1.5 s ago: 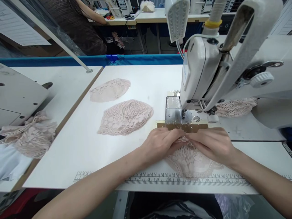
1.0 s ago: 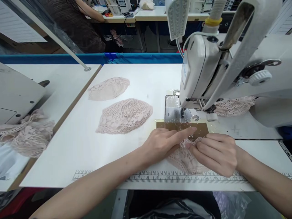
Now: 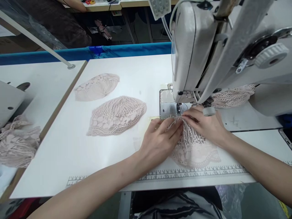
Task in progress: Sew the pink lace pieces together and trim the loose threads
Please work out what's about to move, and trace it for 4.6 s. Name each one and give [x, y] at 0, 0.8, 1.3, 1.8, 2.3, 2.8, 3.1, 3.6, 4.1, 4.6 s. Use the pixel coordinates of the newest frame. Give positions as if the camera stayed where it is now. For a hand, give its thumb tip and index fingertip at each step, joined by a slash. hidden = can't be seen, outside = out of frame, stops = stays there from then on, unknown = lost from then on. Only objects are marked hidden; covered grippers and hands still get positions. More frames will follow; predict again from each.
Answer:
pink lace cup piece: [193, 146] [192, 145] [188, 142] [188, 136] [189, 135] [188, 131] [186, 127] [185, 120] [185, 119] [182, 123]
left hand: [178, 132]/[184, 127] [180, 133]/[185, 126] [180, 131]/[182, 123] [181, 129]/[182, 119] [181, 129]/[181, 119] [182, 126]/[181, 116] [182, 135]/[178, 126] [175, 125]/[178, 121] [180, 127]/[178, 134] [176, 136]/[182, 128]
right hand: [184, 117]/[183, 115] [190, 116]/[191, 107] [193, 121]/[184, 115] [196, 119]/[186, 110] [194, 119]/[186, 111] [193, 116]/[186, 110] [188, 136]/[187, 130] [190, 127]/[187, 122] [194, 125]/[185, 122] [198, 131]/[188, 132]

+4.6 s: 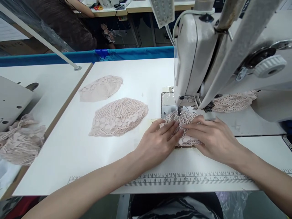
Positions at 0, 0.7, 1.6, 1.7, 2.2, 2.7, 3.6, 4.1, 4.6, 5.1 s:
pink lace cup piece: [183, 126] [184, 120] [183, 116] [184, 116] [186, 118] [185, 122] [182, 115] [181, 115] [181, 114] [180, 111]
left hand: [176, 139]/[183, 131] [175, 126]/[182, 119] [172, 118]/[179, 120] [170, 117]/[179, 118] [182, 122]/[177, 131] [177, 134]/[183, 129] [175, 124]/[182, 120] [174, 129]/[181, 124] [174, 129]/[180, 123] [174, 125]/[180, 120]
right hand: [199, 135]/[188, 136] [195, 123]/[185, 122] [193, 117]/[190, 120] [194, 117]/[190, 119] [193, 118]/[187, 118] [190, 132]/[185, 132] [190, 124]/[183, 123] [190, 126]/[184, 127] [187, 129]/[183, 126] [188, 126]/[183, 121]

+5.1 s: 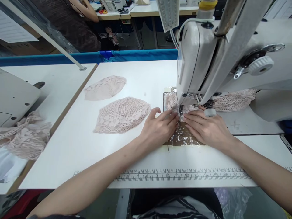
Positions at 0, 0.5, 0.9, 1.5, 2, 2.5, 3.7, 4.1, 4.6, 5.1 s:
pink lace cup piece: [181, 109] [177, 105] [177, 103] [178, 102] [178, 105] [181, 127] [182, 131] [184, 131] [184, 128] [183, 125]
left hand: [175, 123]/[181, 118] [177, 120]/[179, 115] [177, 121]/[179, 113] [176, 121]/[178, 110] [175, 121]/[176, 118] [175, 124]/[178, 121] [179, 131]/[183, 121] [179, 130]/[183, 120] [184, 149]/[181, 135] [179, 133]/[183, 124]
right hand: [189, 124]/[184, 120] [188, 122]/[184, 115] [189, 121]/[184, 114] [189, 121]/[184, 116] [191, 125]/[180, 122] [193, 127]/[185, 129] [192, 125]/[187, 116] [192, 125]/[186, 111] [191, 129]/[186, 125] [192, 127]/[185, 128]

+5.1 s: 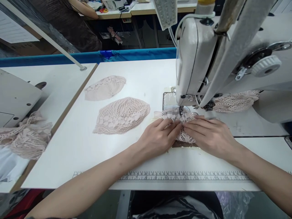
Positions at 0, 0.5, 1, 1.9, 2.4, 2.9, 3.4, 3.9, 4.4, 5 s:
pink lace cup piece: [183, 126] [183, 125] [182, 122] [180, 115] [178, 109] [176, 107] [174, 101] [171, 104] [187, 156] [192, 159]
left hand: [179, 134]/[183, 125] [177, 132]/[182, 125] [174, 131]/[182, 125] [178, 134]/[181, 127] [179, 131]/[180, 121] [178, 130]/[178, 120] [179, 124]/[179, 114] [181, 131]/[180, 121] [175, 128]/[168, 123] [182, 129]/[184, 129]
right hand: [192, 129]/[185, 129] [192, 128]/[184, 129] [191, 127]/[183, 126] [190, 128]/[184, 127] [188, 125]/[183, 122] [186, 126]/[184, 120] [187, 123]/[185, 115] [195, 121]/[189, 115] [195, 141]/[190, 148] [185, 133]/[183, 128]

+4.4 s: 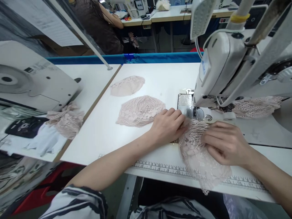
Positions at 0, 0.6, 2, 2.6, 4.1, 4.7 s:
pink lace cup piece: [199, 153] [205, 155] [207, 157] [210, 164] [207, 138] [207, 136]
left hand: [188, 126]/[181, 121] [197, 126]/[199, 127] [192, 129]/[192, 133] [195, 136]/[193, 139] [193, 128]/[197, 122] [192, 128]/[197, 123]
right hand: [208, 140]/[203, 146] [199, 131]/[196, 127] [204, 135]/[199, 132] [201, 132]/[198, 136] [202, 125]/[201, 114] [202, 124]/[201, 114]

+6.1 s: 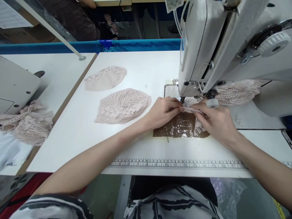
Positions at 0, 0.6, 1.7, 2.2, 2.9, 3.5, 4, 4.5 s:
pink lace cup piece: [195, 113] [192, 113] [192, 111] [191, 111] stops
left hand: [181, 107]/[184, 114] [181, 125]/[185, 116] [182, 121]/[184, 111] [181, 124]/[183, 115] [181, 120]/[183, 111] [180, 116]/[182, 108] stops
right hand: [196, 110]/[191, 110] [192, 120]/[187, 120] [192, 113]/[186, 110] [187, 120]/[185, 112] [188, 118]/[185, 110] [188, 115]/[185, 106] stops

